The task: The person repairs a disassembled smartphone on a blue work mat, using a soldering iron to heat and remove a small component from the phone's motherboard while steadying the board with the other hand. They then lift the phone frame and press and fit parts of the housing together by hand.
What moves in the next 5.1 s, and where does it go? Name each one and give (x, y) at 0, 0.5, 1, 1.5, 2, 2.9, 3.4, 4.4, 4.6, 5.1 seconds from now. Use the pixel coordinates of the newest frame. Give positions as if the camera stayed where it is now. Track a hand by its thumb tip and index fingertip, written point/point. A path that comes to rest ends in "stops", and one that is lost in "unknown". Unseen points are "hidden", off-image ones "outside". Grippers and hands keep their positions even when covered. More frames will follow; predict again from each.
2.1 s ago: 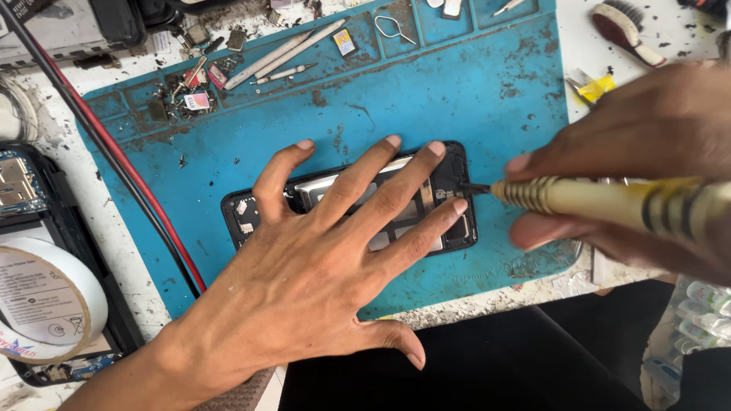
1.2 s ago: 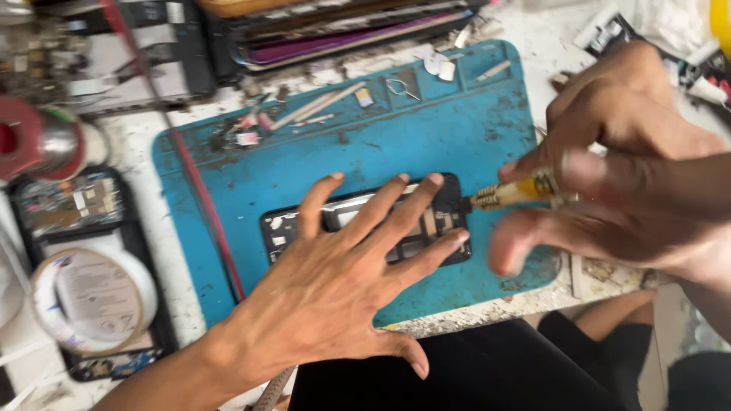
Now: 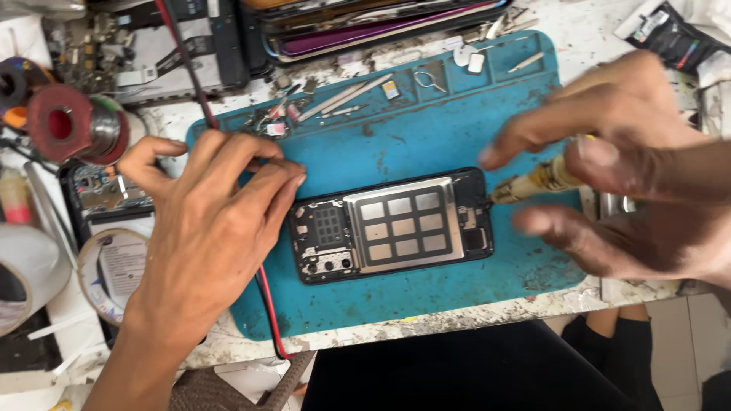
cream-yellow handled screwdriver: (544, 179) (601, 86) (591, 249) (588, 295) (619, 231) (645, 295) (645, 258) (637, 318) (625, 282) (557, 235)
left hand: (294, 186)/(289, 182) (383, 244)/(370, 229) (409, 279)/(379, 231) (407, 271)/(379, 220) (437, 315)/(434, 236) (454, 366)/(478, 295) (460, 365)/(487, 293) (458, 364)/(492, 299) (456, 363)/(490, 285) (425, 330)/(454, 273)
right hand: (526, 226)/(573, 165) (536, 165)/(535, 112) (528, 277)/(503, 233) (469, 262)/(506, 286) (597, 266)/(544, 226) (628, 275)/(587, 270) (611, 269)/(598, 220) (606, 314)/(573, 287) (592, 305)/(567, 265) (536, 324)/(520, 257)

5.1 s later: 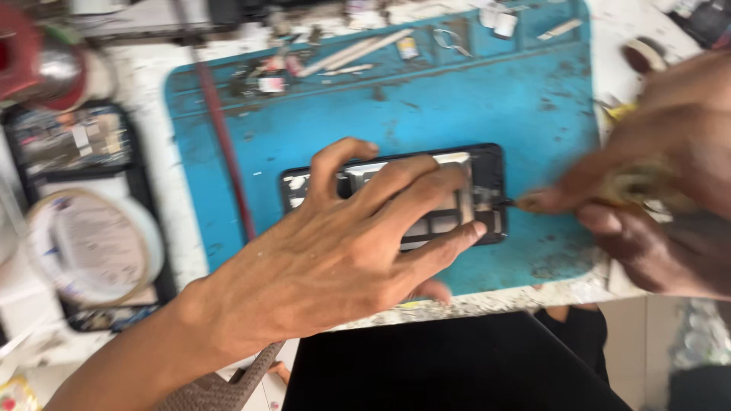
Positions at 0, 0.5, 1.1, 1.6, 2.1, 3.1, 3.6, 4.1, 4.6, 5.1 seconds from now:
cream-yellow handled screwdriver: (605, 192) (567, 206) (612, 231) (568, 212) (594, 189) (609, 265) (607, 156) (599, 62) (626, 155) (617, 169)
left hand: (436, 294)/(475, 233) (236, 173)/(209, 155) (249, 159)/(230, 151) (265, 159)/(226, 165) (434, 231)/(427, 215) (428, 238)/(393, 219) (439, 236)/(388, 182) (438, 261)/(418, 169) (451, 366)/(479, 238) (455, 372)/(483, 249)
right hand: (568, 288)/(559, 215) (567, 302)/(548, 243) (565, 270)/(571, 207) (562, 256)/(571, 200) (543, 267)/(559, 168) (466, 226)/(477, 257) (540, 205)/(528, 157) (567, 98)/(577, 65) (559, 185)/(558, 142) (552, 193)/(540, 147)

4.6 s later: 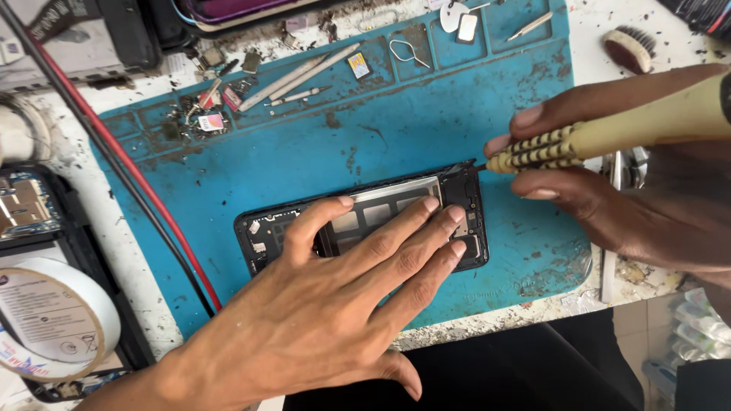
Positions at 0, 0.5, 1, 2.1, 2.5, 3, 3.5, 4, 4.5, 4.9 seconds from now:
cream-yellow handled screwdriver: (605, 135) (596, 151) (607, 182) (527, 144) (523, 115) (495, 85) (583, 18) (593, 234) (564, 256) (623, 174)
left hand: (427, 390)/(445, 246) (431, 398)/(450, 259) (427, 403)/(458, 263) (111, 237)/(104, 189) (181, 178)/(157, 166) (263, 220)/(231, 216) (396, 263)/(358, 252) (393, 305)/(321, 284) (361, 229)/(289, 198) (419, 276)/(387, 171)
right hand: (532, 175)/(526, 125) (525, 184)/(507, 131) (511, 207)/(497, 128) (486, 153)/(482, 100) (530, 112)/(538, 31) (499, 187)/(533, 36) (477, 131)/(464, 19) (508, 277)/(463, 218) (602, 314)/(484, 213) (719, 94)/(555, 189)

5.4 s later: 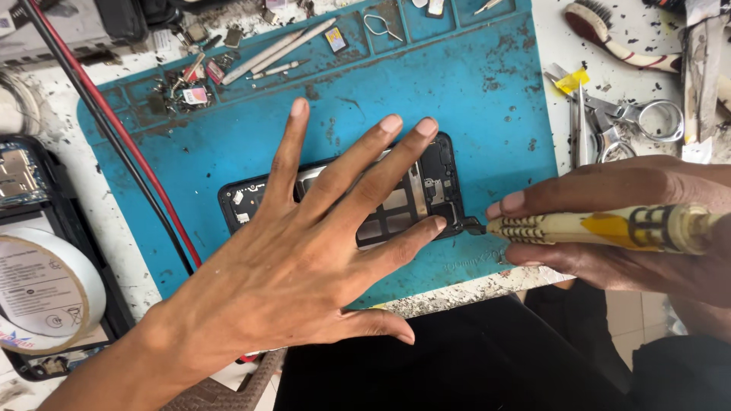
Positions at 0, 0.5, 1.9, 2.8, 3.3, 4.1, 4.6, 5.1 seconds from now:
cream-yellow handled screwdriver: (594, 228) (592, 268) (561, 238) (523, 228) (570, 217) (553, 195) (568, 183) (609, 167)
left hand: (403, 351)/(436, 237) (407, 353)/(439, 242) (176, 154)/(156, 131) (371, 254)/(358, 229) (359, 278)/(341, 249) (393, 240)/(365, 208) (412, 212)/(387, 195) (431, 247)/(425, 158)
right hand: (549, 255)/(508, 215) (551, 289)/(511, 243) (586, 304)/(577, 241) (505, 262)/(503, 235) (465, 258)/(450, 202) (547, 204)/(529, 173) (571, 174)/(543, 157) (581, 175)/(571, 145)

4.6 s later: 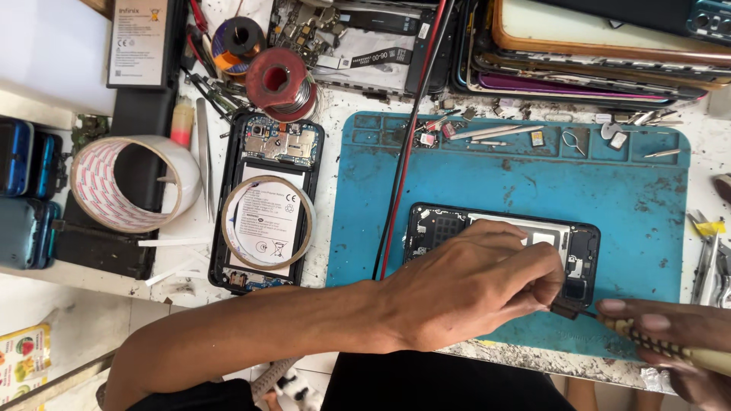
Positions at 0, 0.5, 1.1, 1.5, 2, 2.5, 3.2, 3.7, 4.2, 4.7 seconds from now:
cream-yellow handled screwdriver: (662, 346) (705, 349) (712, 401) outside outside outside outside outside outside outside
left hand: (542, 314)/(533, 293) (542, 348)/(564, 276) (510, 401)/(559, 330) outside/(568, 338) outside/(554, 358) (573, 386)/(574, 353) (553, 361)/(556, 339) (549, 397)/(574, 340) (535, 408)/(562, 354) (537, 406)/(569, 357)
right hand: (667, 339)/(644, 313) (672, 344)/(670, 313) (656, 395)/(652, 357) (658, 396)/(643, 364) outside/(697, 380) outside/(689, 375) (611, 386)/(598, 386) (668, 396)/(623, 385) outside/(658, 367) outside/(629, 385)

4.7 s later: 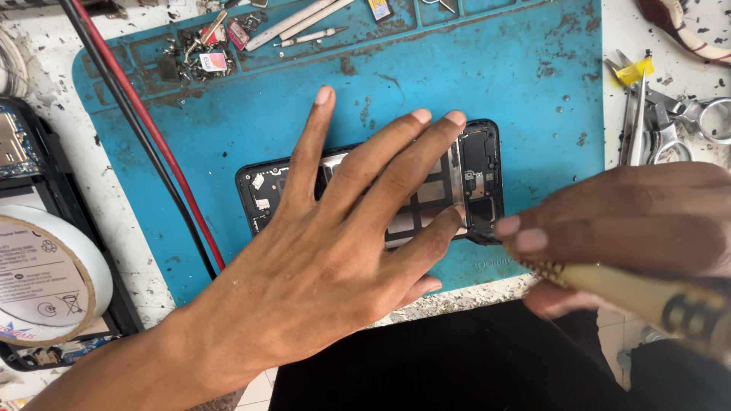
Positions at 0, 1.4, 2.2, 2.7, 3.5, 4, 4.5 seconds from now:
cream-yellow handled screwdriver: (617, 290) (578, 220) (572, 231) (585, 248) (592, 267) (650, 138) (625, 86)
left hand: (431, 286)/(447, 224) (92, 78)/(79, 42) (205, 93)/(151, 48) (358, 216)/(380, 199) (410, 222)/(437, 209) (414, 243)/(454, 206) (410, 243)/(452, 211)
right hand: (534, 287)/(517, 229) (580, 278)/(557, 222) (532, 256)/(500, 192) (529, 276)/(522, 218) (518, 292)/(522, 223) (534, 202)/(526, 166) (560, 126)/(562, 96)

